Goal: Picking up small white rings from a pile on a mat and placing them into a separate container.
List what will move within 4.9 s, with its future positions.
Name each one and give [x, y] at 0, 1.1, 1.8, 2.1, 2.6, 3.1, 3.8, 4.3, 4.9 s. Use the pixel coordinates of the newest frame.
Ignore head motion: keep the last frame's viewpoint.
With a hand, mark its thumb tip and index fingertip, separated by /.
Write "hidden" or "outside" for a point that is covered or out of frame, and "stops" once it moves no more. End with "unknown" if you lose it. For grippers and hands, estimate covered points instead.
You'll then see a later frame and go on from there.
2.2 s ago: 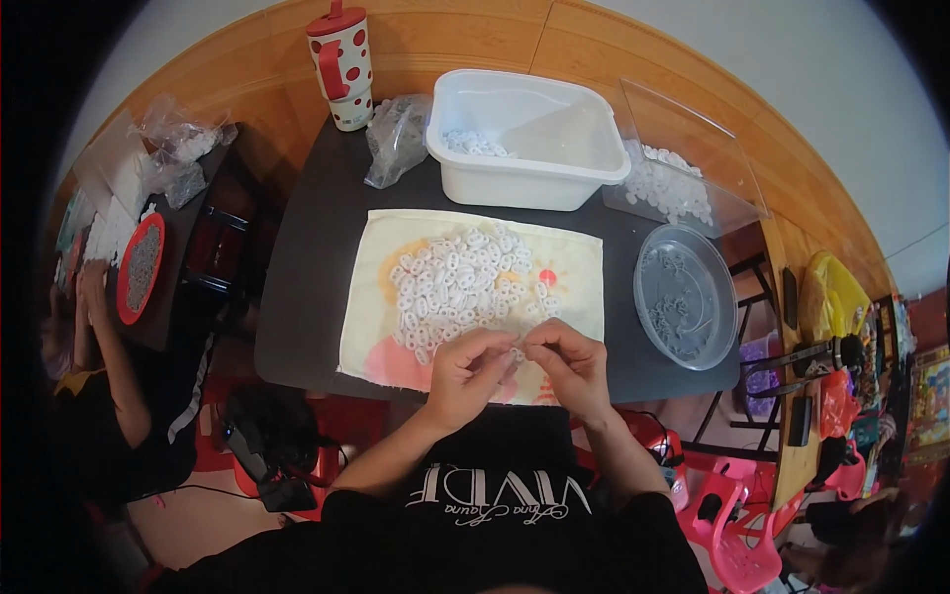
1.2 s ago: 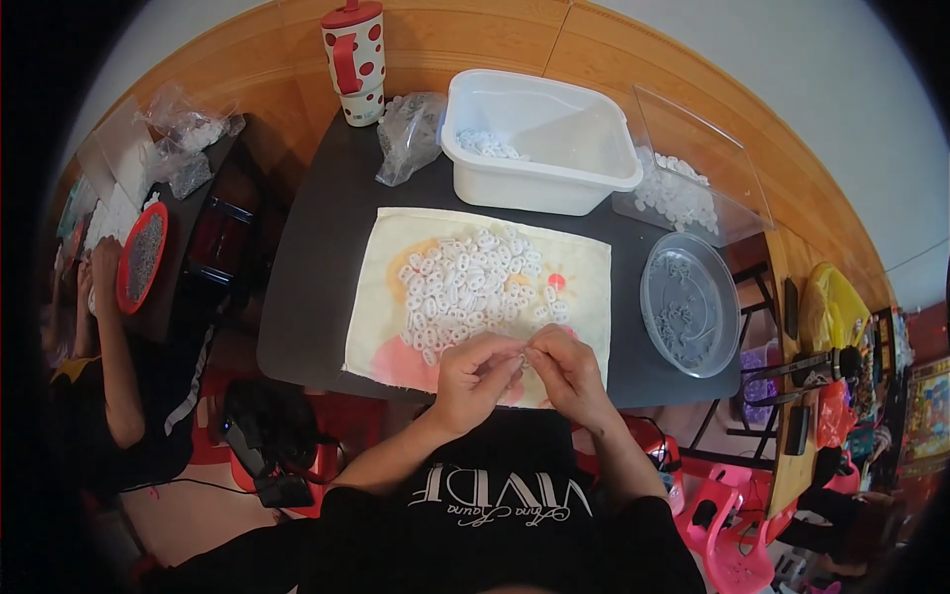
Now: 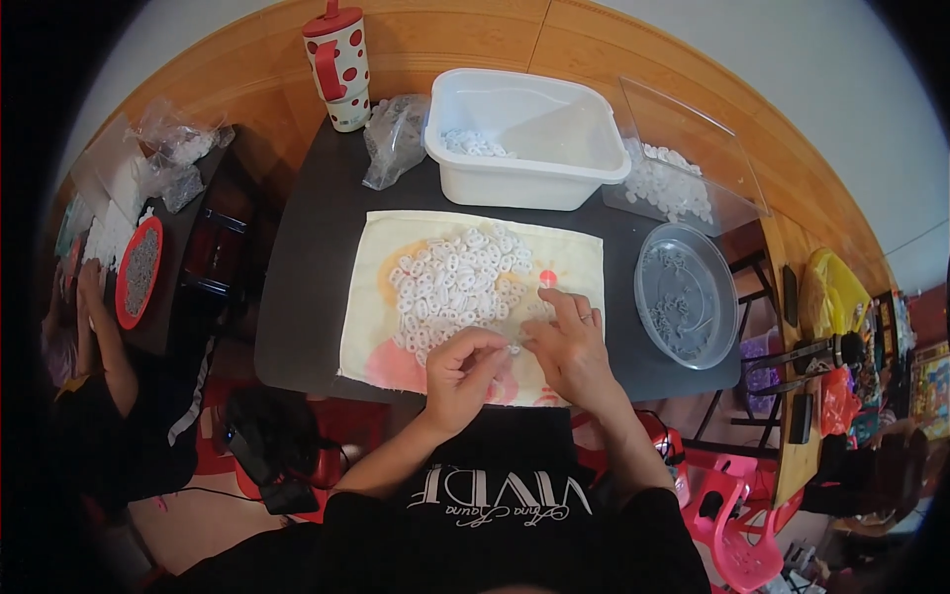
small white plastic ring: hidden [540, 336] [531, 342] [529, 342] [527, 348] [525, 354] [528, 354] [525, 356] hidden
left hand: [501, 356]/[505, 347] [519, 366]/[526, 332] [520, 366]/[530, 334] [520, 364]/[529, 332] [516, 360]/[527, 336] [513, 365]/[526, 344] [516, 365]/[529, 344] [512, 360]/[523, 342] [513, 376]/[526, 356]
right hand: [537, 347]/[532, 329] [550, 336]/[545, 328] [540, 344]/[538, 334] [536, 344]/[535, 334] [539, 355]/[532, 342] [537, 359]/[533, 352] [539, 360]/[537, 353] [536, 361]/[533, 352] [543, 369]/[533, 363]

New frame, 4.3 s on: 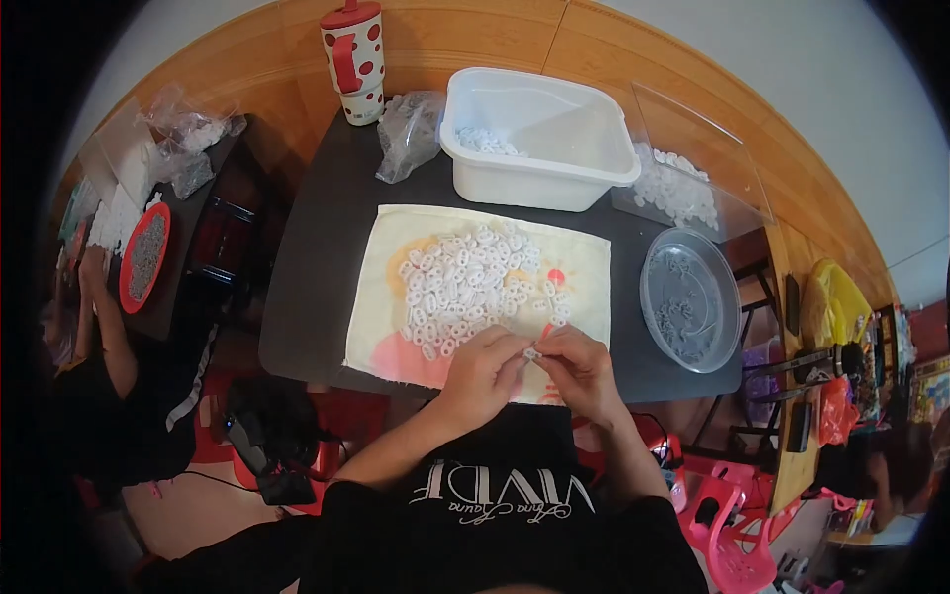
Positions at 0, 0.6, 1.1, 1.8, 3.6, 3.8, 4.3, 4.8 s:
left hand: [518, 357]/[529, 339] [518, 373]/[531, 354] [511, 372]/[518, 363] [504, 367]/[520, 343] [514, 356]/[518, 348] [511, 357]/[516, 346] [512, 357]/[520, 345] [514, 358]/[526, 345]
right hand: [541, 358]/[539, 350] [548, 367]/[538, 361] [541, 382]/[531, 370] [565, 357]/[562, 357] [601, 329]/[603, 318] [675, 297]/[674, 288] [672, 305]/[669, 303] [629, 317]/[629, 314]

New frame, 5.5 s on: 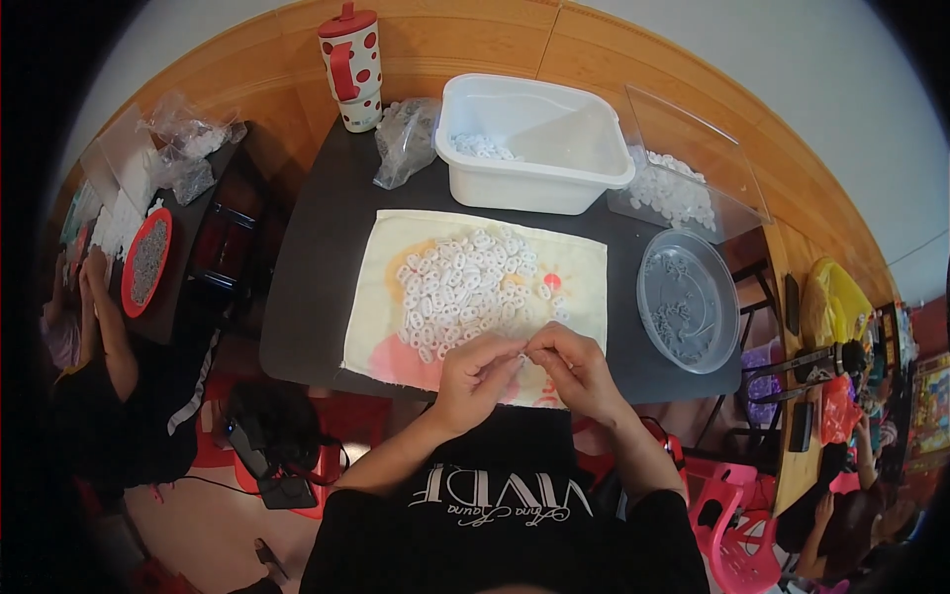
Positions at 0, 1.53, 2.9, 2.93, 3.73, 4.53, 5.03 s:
right hand: [535, 355]/[533, 351] [553, 338]/[557, 332] [539, 354]/[536, 346] [539, 353]/[536, 346] [535, 366]/[529, 346] [539, 364]/[538, 352] [543, 373]/[533, 367]

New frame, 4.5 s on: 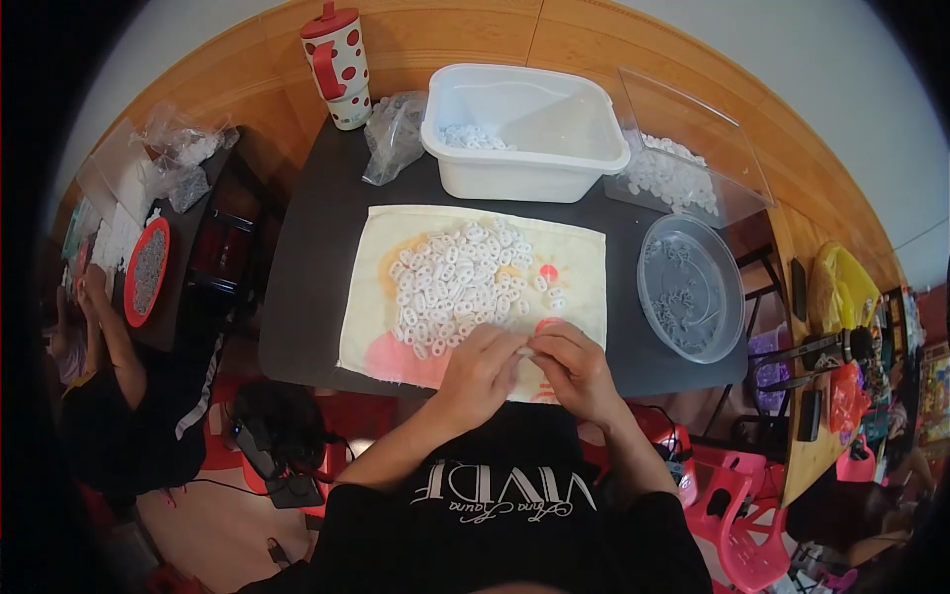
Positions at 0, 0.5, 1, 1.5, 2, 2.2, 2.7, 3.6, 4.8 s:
left hand: [514, 359]/[524, 340] [510, 366]/[518, 356] [505, 375]/[519, 366] [505, 385]/[514, 371] [504, 385]/[516, 369] [505, 376]/[516, 364] [518, 373]/[525, 349] [508, 384]/[519, 370] [483, 371]/[493, 353]
right hand: [538, 358]/[536, 346] [543, 366]/[531, 360] [539, 382]/[527, 371] [537, 391]/[527, 374] [536, 393]/[527, 376] [536, 380]/[529, 367] [533, 360]/[532, 357] [540, 395]/[536, 382] [500, 337]/[476, 315]

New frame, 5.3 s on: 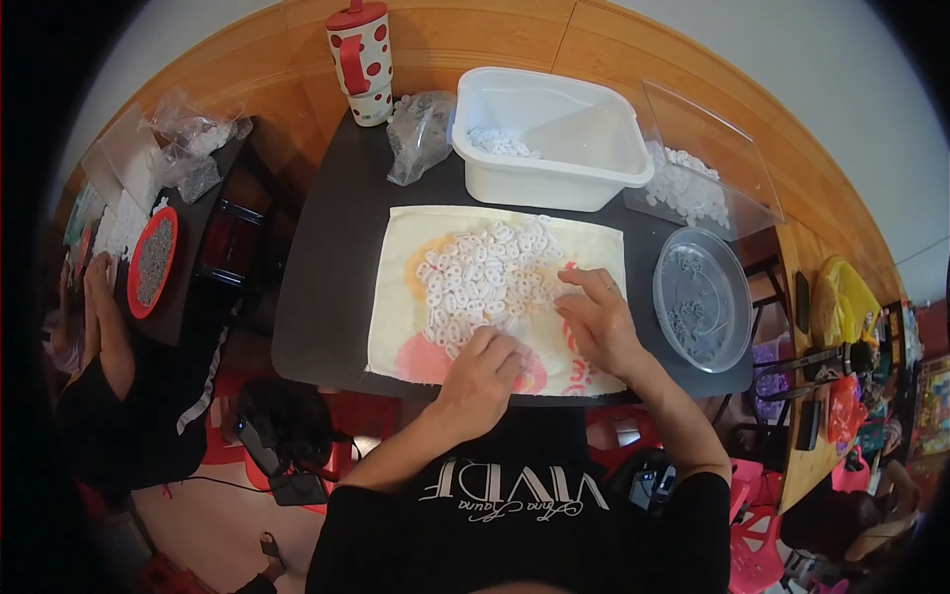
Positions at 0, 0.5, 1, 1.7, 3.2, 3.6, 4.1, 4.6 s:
thin metal pin: hidden hidden hidden hidden hidden [572, 352] [555, 348] [553, 345]
left hand: [514, 373]/[518, 362] [509, 356]/[514, 339] [535, 362]/[539, 351] [539, 364]/[544, 355] [544, 368]/[552, 357] [540, 365]/[552, 341] stops
right hand: [569, 318]/[561, 307] [543, 333]/[539, 315] [665, 304]/[663, 298] [698, 281]/[694, 274] [705, 305]/[698, 298] [590, 351]/[589, 347] [566, 363]/[563, 358] [559, 371]/[557, 360]

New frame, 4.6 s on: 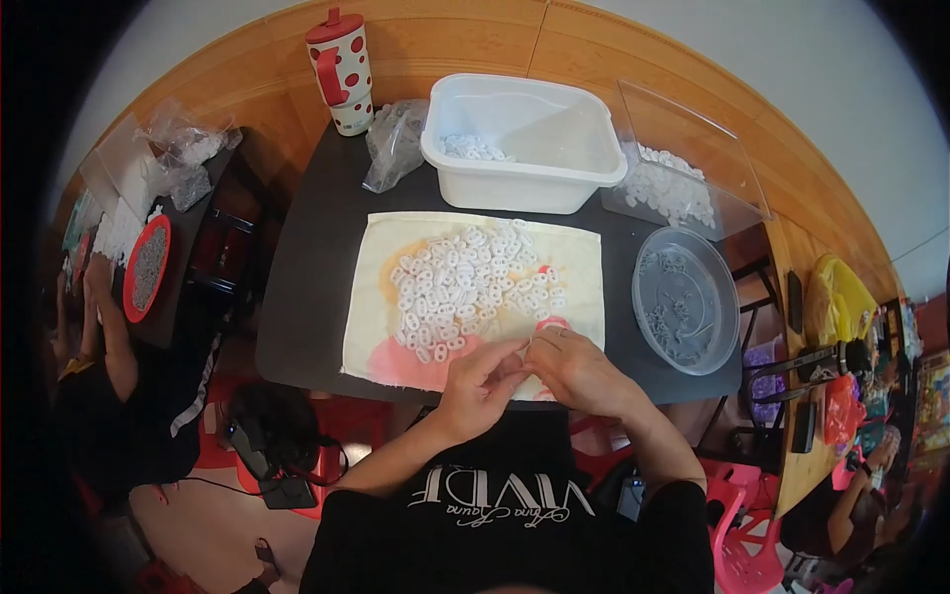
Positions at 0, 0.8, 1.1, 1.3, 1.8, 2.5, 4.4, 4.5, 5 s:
small white plastic ring: hidden hidden [539, 327] [532, 340] [525, 352] [525, 357] hidden hidden [715, 162]
left hand: [519, 372]/[525, 338] [516, 372]/[521, 341] [516, 371]/[521, 341] [516, 373]/[522, 336] [519, 371]/[523, 336] [517, 366]/[523, 342] [509, 380]/[513, 374] [510, 380]/[514, 373] [515, 377]/[524, 355]
right hand: [533, 374]/[531, 363] [553, 324]/[549, 314] [549, 332]/[550, 329] [543, 342]/[539, 335] [534, 352]/[532, 345] [537, 364]/[534, 353] [542, 393]/[529, 374] [543, 392]/[529, 377] [717, 180]/[718, 178]

